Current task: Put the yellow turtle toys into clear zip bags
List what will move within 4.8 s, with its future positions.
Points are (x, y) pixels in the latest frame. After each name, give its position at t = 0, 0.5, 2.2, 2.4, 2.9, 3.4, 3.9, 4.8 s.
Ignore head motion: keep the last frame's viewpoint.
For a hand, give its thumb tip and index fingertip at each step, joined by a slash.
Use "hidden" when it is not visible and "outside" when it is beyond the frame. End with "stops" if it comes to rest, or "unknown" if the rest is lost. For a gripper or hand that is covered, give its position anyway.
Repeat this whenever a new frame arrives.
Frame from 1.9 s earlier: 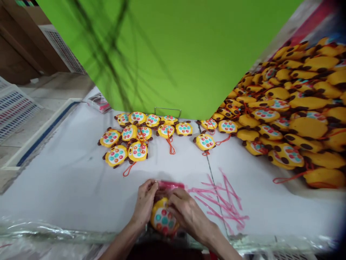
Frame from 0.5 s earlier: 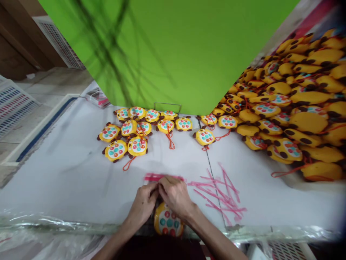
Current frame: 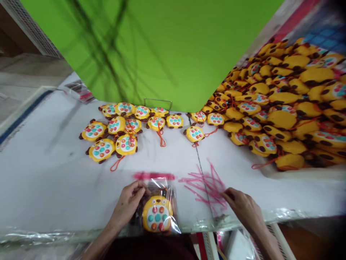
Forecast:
yellow turtle toy: (195, 134) (195, 134) (195, 134) (191, 136) (164, 152) (156, 178) (154, 163) (151, 161)
right hand: (224, 191)/(224, 193) (184, 188)/(183, 186) (192, 128)/(195, 128) (191, 131)/(193, 132) (178, 157)/(174, 154) (176, 192)/(166, 186) (170, 166)/(170, 166) (176, 157)/(175, 160)

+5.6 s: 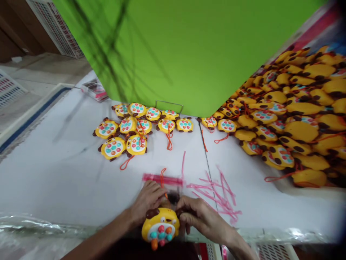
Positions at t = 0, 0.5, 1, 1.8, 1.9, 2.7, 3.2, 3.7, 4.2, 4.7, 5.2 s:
yellow turtle toy: (161, 226) (162, 183) (165, 189) (166, 192) (167, 194) (169, 198) (166, 206) (163, 213) (163, 223) (161, 219) (163, 218)
clear plastic bag: (167, 198) (165, 209) (160, 212) (164, 216) (165, 217) (169, 217) (167, 211) (164, 211) (162, 214) (160, 212) (163, 210)
left hand: (165, 198)/(169, 195) (163, 200)/(167, 200) (148, 182)/(149, 190) (150, 185)/(149, 191) (151, 187)/(150, 193) (154, 189)/(155, 195) (154, 184)/(154, 188) (151, 181)/(150, 186) (150, 185)/(152, 188) (152, 188)/(158, 189) (151, 189)/(152, 194)
right hand: (180, 218)/(178, 219) (178, 192)/(175, 190) (182, 190)/(179, 190) (182, 188)/(181, 194) (182, 187)/(181, 194) (183, 187)/(179, 189) (177, 188)/(173, 191) (176, 196)/(175, 202) (169, 204)/(165, 205) (156, 187)/(152, 186) (205, 176)/(202, 176)

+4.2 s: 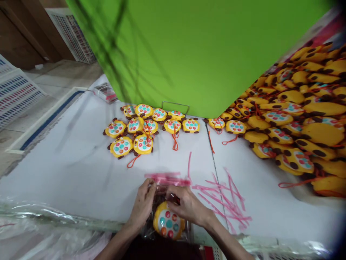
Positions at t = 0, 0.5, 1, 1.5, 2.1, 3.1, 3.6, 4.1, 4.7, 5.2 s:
yellow turtle toy: (169, 221) (166, 217) (168, 216) (168, 215) (168, 215) (168, 217) (101, 173) (24, 123) hidden hidden
clear plastic bag: (168, 212) (165, 210) (169, 208) (169, 208) (168, 208) (168, 213) (102, 171) (24, 123) hidden hidden
yellow turtle toy: (143, 144) (143, 144) (143, 144) (143, 144) (143, 144) (143, 144) (143, 144) (143, 144) (165, 160) (174, 163)
left hand: (156, 183)/(158, 187) (158, 186)/(163, 188) (156, 187)/(157, 192) (156, 188)/(155, 193) (154, 189)/(153, 191) (148, 194)/(146, 200) unknown
right hand: (174, 203)/(170, 204) (162, 186)/(158, 185) (212, 178)/(209, 178) (233, 200)/(230, 182) (210, 191)/(199, 188) (189, 197)/(183, 202) (202, 179)/(193, 172) unknown

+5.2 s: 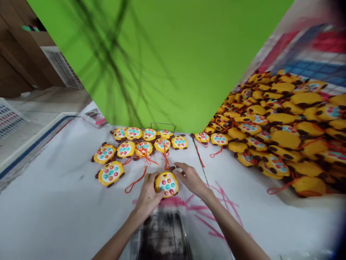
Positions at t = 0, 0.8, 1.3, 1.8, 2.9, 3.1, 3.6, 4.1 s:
yellow turtle toy: (167, 184) (165, 193) (171, 245) (160, 227) (166, 245) (161, 259) (156, 259) outside
clear plastic bag: (161, 231) (161, 231) (161, 231) (165, 243) (158, 249) (157, 251) (154, 248) (156, 253)
left hand: (161, 188)/(160, 174) (163, 227)/(168, 216) (163, 231)/(168, 215) (165, 224)/(168, 224) (152, 210)/(155, 218) (153, 207)/(156, 215) (151, 210)/(154, 215) (153, 219)/(157, 229)
right hand: (177, 171)/(173, 168) (179, 181)/(180, 186) (183, 218)/(184, 224) (183, 216)/(180, 219) (181, 218)/(179, 226) (174, 225)/(178, 239) (167, 226)/(169, 230) (154, 215)/(152, 220)

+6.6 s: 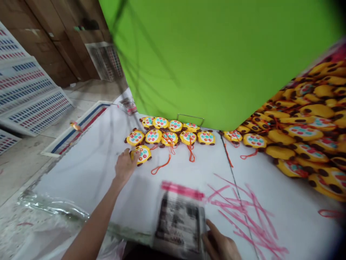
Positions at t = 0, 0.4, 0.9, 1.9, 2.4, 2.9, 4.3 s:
yellow turtle toy: (141, 154) (158, 169) (181, 191) (182, 229) (179, 195) (178, 196) (183, 213)
left hand: (140, 153)/(132, 149) (155, 169)/(147, 156) (167, 202)/(169, 190) (173, 211)/(179, 193) unknown
right hand: (203, 234)/(199, 223) (205, 205)/(200, 195) (197, 203)/(191, 197) (200, 221)/(201, 225) (198, 200)/(195, 201) (196, 198)/(192, 198) (188, 208)/(183, 200)

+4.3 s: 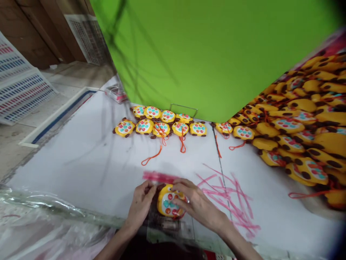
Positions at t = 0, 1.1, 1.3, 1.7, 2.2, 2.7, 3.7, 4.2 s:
yellow turtle toy: (171, 201) (168, 224) (170, 227) (170, 221) (170, 219) (170, 219) (169, 222) (158, 223)
clear plastic bag: (170, 210) (164, 216) (165, 218) (170, 213) (171, 211) (170, 210) (170, 216) (160, 216)
left hand: (157, 186)/(157, 193) (156, 191)/(160, 189) (158, 191)/(166, 190) (159, 189)/(161, 194) (158, 188)/(159, 191) (156, 189)/(159, 191) (149, 194)/(151, 198) (139, 194)/(134, 199)
right hand: (175, 197)/(171, 189) (165, 194)/(161, 194) (160, 191)/(157, 192) (204, 182)/(201, 183) (225, 203)/(219, 193) (187, 193)/(186, 197) (189, 198)/(184, 201) (191, 202)/(181, 203)

